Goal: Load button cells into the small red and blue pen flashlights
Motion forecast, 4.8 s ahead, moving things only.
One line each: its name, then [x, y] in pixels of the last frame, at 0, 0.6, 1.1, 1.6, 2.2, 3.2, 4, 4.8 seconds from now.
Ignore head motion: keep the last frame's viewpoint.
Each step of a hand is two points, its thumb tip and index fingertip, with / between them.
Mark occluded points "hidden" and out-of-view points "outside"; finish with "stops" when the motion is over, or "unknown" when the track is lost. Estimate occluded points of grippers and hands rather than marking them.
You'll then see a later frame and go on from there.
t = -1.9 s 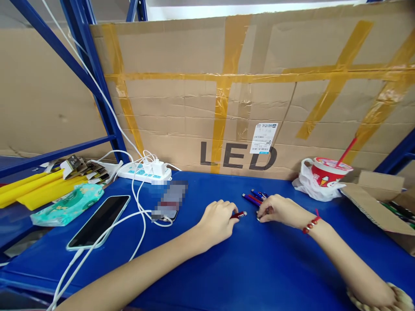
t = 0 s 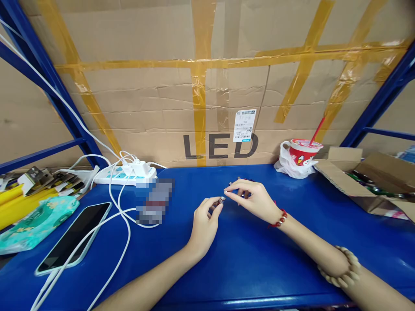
red pen flashlight: [215, 205] [215, 205] [216, 205] [211, 202] [209, 202] [214, 202] [223, 210] [224, 198]
silver button cell: [226, 191] [222, 199] [223, 200] hidden hidden hidden hidden hidden
small flashlight end cap: hidden hidden hidden hidden hidden [255, 183] [234, 203] [232, 204]
left hand: [222, 203]/[226, 199] [222, 203]/[226, 200] [223, 205]/[225, 202] [219, 202]/[221, 201] [215, 196]/[215, 192] [220, 199]/[220, 192] [228, 208]/[236, 200] [227, 201]/[232, 198]
right hand: [228, 193]/[226, 193] [228, 200]/[225, 200] [227, 204]/[223, 200] [229, 203]/[226, 195] [258, 177]/[255, 177] [255, 183]/[255, 185] [233, 203]/[236, 206] unknown

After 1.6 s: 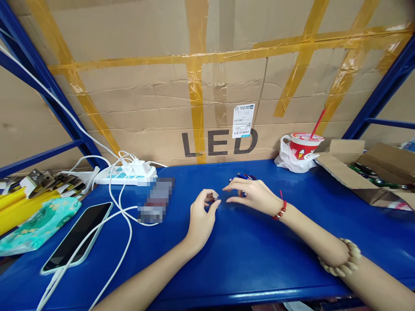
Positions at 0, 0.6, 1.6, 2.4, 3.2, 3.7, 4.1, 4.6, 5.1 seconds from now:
red pen flashlight: [210, 199] [208, 199] [213, 199] [222, 207] [224, 195] [223, 201] [224, 196] [227, 191] [228, 198]
small flashlight end cap: hidden hidden [255, 178] [234, 199] [231, 200] [230, 200] [230, 194] [232, 190] [234, 197]
left hand: [218, 199]/[220, 198] [213, 193]/[213, 188] [219, 195]/[219, 188] [227, 204]/[235, 196] [227, 197]/[232, 194] [225, 202]/[231, 200] [226, 197]/[234, 195] [227, 191]/[232, 190] [231, 198]/[233, 201]
right hand: [228, 199]/[225, 191] [258, 172]/[254, 172] [255, 179]/[255, 180] [232, 199]/[235, 202] unknown

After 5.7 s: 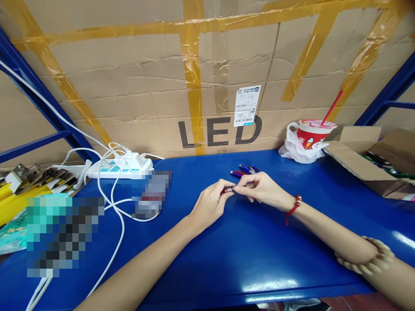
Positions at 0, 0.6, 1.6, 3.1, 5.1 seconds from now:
red pen flashlight: [228, 189] [221, 183] [218, 186] [215, 183] [220, 186]
left hand: [231, 192]/[234, 190] [224, 183]/[228, 180] [224, 184]/[221, 190] [222, 181]/[218, 190] [227, 184]/[227, 191]
right hand: [232, 190]/[237, 194] [250, 170]/[253, 171] [253, 174]/[252, 172] [264, 178]/[261, 178] [237, 181]/[228, 174]

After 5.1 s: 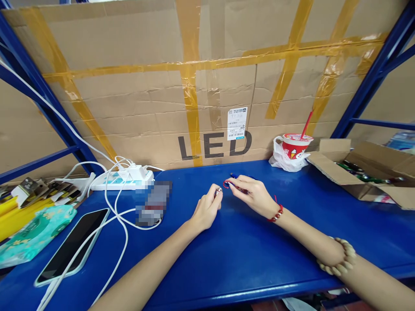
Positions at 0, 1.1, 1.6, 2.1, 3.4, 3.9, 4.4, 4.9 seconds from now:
left hand: [223, 191]/[223, 198] [221, 190]/[223, 193] [220, 188]/[217, 193] [223, 192]/[218, 195] [221, 191]/[218, 195] [222, 191]/[219, 195] [224, 193]/[220, 194] [225, 194]/[215, 192]
right hand: [231, 188]/[223, 183] [228, 191]/[220, 188] [227, 189]/[221, 187] [226, 195]/[217, 186] [224, 202]/[221, 202] [225, 198]/[220, 199] [227, 191]/[222, 195] [230, 191]/[224, 192]

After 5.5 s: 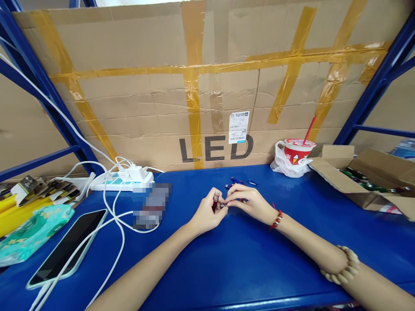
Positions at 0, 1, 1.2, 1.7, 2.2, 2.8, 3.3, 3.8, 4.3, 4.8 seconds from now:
red pen flashlight: [215, 202] [221, 207] [219, 204] [216, 197] [225, 202] [225, 202] [226, 203] [222, 202] [222, 206] [224, 200]
left hand: [229, 207]/[221, 203] [235, 213]/[225, 207] [236, 213]/[226, 205] [219, 196]/[222, 198] [229, 202]/[233, 203] [227, 202]/[232, 201] [225, 204]/[231, 204] [225, 201]/[231, 204] [227, 208]/[230, 208] [226, 201]/[230, 202]
right hand: [228, 204]/[224, 204] [229, 206]/[228, 210] [233, 194]/[231, 197] [236, 194]/[237, 197] [232, 194]/[232, 200] [231, 199]/[234, 203] [227, 201]/[232, 207] [230, 201]/[230, 199] [228, 203]/[232, 206] [228, 198]/[230, 202]

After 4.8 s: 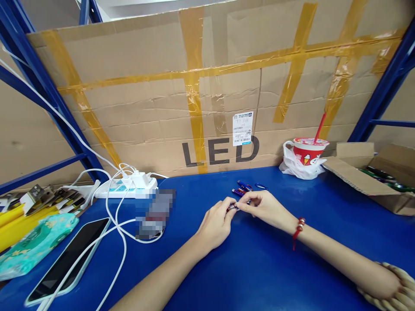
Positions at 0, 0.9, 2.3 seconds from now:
red pen flashlight: [231, 206] [220, 204] [227, 209]
left hand: [234, 207]/[238, 208] [230, 202]/[223, 208] [241, 217]/[226, 216]
right hand: [235, 204]/[238, 208] [235, 213]/[228, 205] [238, 205]/[228, 198]

